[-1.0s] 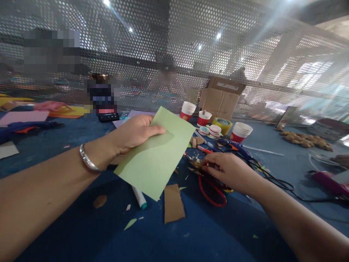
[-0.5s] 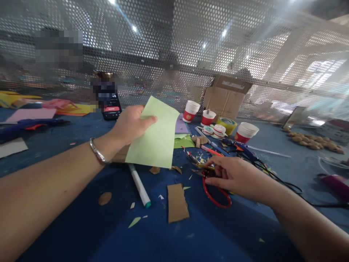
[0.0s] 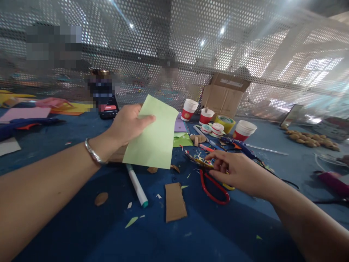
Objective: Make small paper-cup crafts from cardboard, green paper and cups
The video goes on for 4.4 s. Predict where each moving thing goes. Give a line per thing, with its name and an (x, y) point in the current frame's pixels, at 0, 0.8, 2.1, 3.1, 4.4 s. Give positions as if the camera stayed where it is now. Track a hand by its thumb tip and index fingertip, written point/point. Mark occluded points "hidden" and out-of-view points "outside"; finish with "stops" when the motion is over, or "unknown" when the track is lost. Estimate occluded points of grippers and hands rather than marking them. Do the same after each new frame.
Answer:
light green paper sheet: (153, 135) (154, 130) (150, 142) (150, 150) (150, 150)
stack of red and white paper cups: (189, 110) (189, 110) (186, 106) (168, 124) (175, 114)
left hand: (156, 117)/(155, 116) (155, 123)/(158, 117) (149, 131)/(152, 123) (172, 142)/(172, 112) (180, 133)/(177, 98)
right hand: (213, 171)/(206, 162) (214, 156)/(209, 158) (193, 104)/(194, 102) (183, 129)/(181, 136) (193, 133)/(193, 123)

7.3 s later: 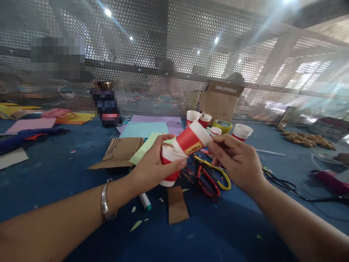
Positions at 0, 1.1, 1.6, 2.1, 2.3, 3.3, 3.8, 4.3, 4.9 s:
red and white paper cup: (171, 167) (165, 146) (165, 147) (167, 145) (167, 144) (174, 149) (175, 150) (175, 150) (176, 154)
red and white paper cup: (193, 138) (207, 145) stops
thin metal cutter blade: hidden hidden hidden hidden (195, 156) (190, 160) (190, 160) (190, 162) (189, 166)
left hand: (187, 159)/(175, 138) (165, 135)/(159, 133) (167, 137)/(156, 130) unknown
right hand: (208, 145)/(206, 149) (207, 160)/(214, 166) (195, 184)/(207, 186) (197, 168)/(205, 172) (196, 163)/(204, 164) (196, 164)/(197, 172) (197, 165)/(198, 173) (197, 165)/(199, 174) (195, 167)/(199, 178)

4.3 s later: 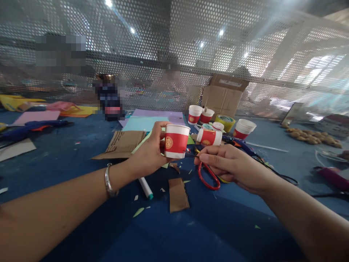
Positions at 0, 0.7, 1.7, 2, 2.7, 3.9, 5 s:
red and white paper cup: (176, 141) (177, 146) (181, 153) (181, 153) (181, 150) (179, 148) (177, 146)
thin metal cutter blade: (191, 153) (190, 158) (188, 162) (186, 164) (185, 160) (188, 157) (190, 159)
left hand: (183, 160)/(173, 129) (179, 160)/(175, 133) (183, 174)/(182, 144) (183, 174)/(183, 141) (185, 170)/(182, 139) (178, 159)/(183, 134) (174, 157)/(182, 131)
right hand: (198, 155)/(200, 166) (196, 158)/(200, 169) (192, 161)/(194, 172) (190, 164)/(194, 171) (190, 162)/(200, 172) (192, 159)/(202, 170) (194, 159)/(205, 171)

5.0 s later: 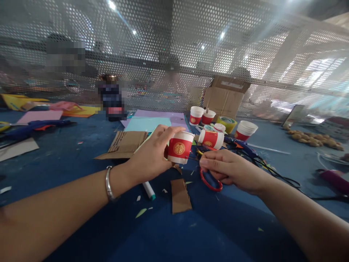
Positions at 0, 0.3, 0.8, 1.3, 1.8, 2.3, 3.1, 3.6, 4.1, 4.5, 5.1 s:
red and white paper cup: (180, 147) (181, 150) (184, 154) (186, 149) (188, 150) (186, 152) (187, 148) (184, 149) (186, 153) (182, 145) (181, 146)
thin metal cutter blade: (194, 159) (194, 163) (190, 166) (194, 160) (196, 161) (196, 161) (195, 159) (193, 160) (190, 164) (194, 158) (194, 160)
left hand: (176, 157)/(185, 131) (178, 160)/(190, 132) (180, 166)/(192, 135) (187, 167)/(185, 131) (184, 167)/(191, 124) (185, 169)/(190, 128) (184, 165)/(189, 122) (179, 165)/(191, 124) (177, 161)/(199, 129) (179, 154)/(190, 121) (178, 154)/(192, 122)
right hand: (198, 160)/(208, 172) (198, 163)/(209, 175) (195, 167)/(204, 177) (198, 159)/(208, 173) (202, 160)/(209, 174) (200, 160)/(207, 175) (199, 160)/(211, 172) (196, 161)/(208, 173) (192, 163)/(201, 174) (198, 161)/(207, 171) (197, 163)/(206, 173)

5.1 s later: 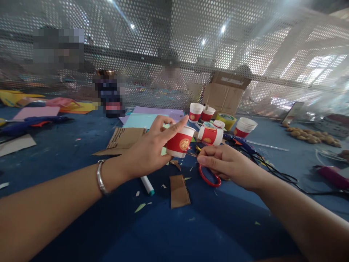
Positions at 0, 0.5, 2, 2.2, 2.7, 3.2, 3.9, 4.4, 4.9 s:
red and white paper cup: (180, 142) (184, 149) (180, 153) (180, 155) (183, 157) (182, 158) (183, 153) (182, 148) (185, 151)
thin metal cutter blade: (193, 156) (189, 161) (191, 164) (191, 167) (188, 170) (186, 171) (189, 165) (195, 162) (195, 166)
left hand: (176, 150)/(190, 118) (177, 156)/(200, 126) (178, 166)/(195, 118) (181, 170)/(196, 122) (184, 170)/(206, 128) (189, 172)/(207, 131) (182, 172)/(193, 123) (185, 169)/(192, 124) (185, 174)/(192, 129)
right hand: (195, 159)/(204, 169) (192, 165)/(203, 173) (198, 169)/(207, 178) (198, 174)/(207, 179) (195, 176)/(200, 181) (190, 176)/(201, 182) (195, 172)/(203, 179) (202, 168)/(207, 176) (202, 172)/(208, 180)

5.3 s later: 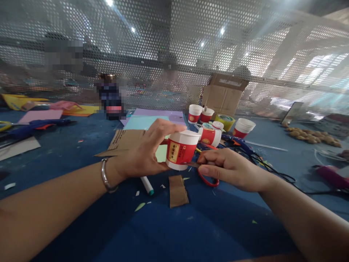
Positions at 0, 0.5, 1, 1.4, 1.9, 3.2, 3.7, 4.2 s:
left hand: (181, 169)/(188, 130) (184, 170)/(192, 128) (182, 167)/(199, 127) (182, 164)/(202, 128) (182, 170)/(186, 124) (185, 174)/(191, 130) (184, 172)/(191, 131) (180, 165)/(191, 135)
right hand: (198, 170)/(208, 178) (196, 172)/(205, 179) (193, 170)/(204, 179) (191, 171)/(203, 179) (196, 167)/(204, 175) (199, 169)/(208, 179) (198, 170)/(206, 178) (195, 169)/(206, 177)

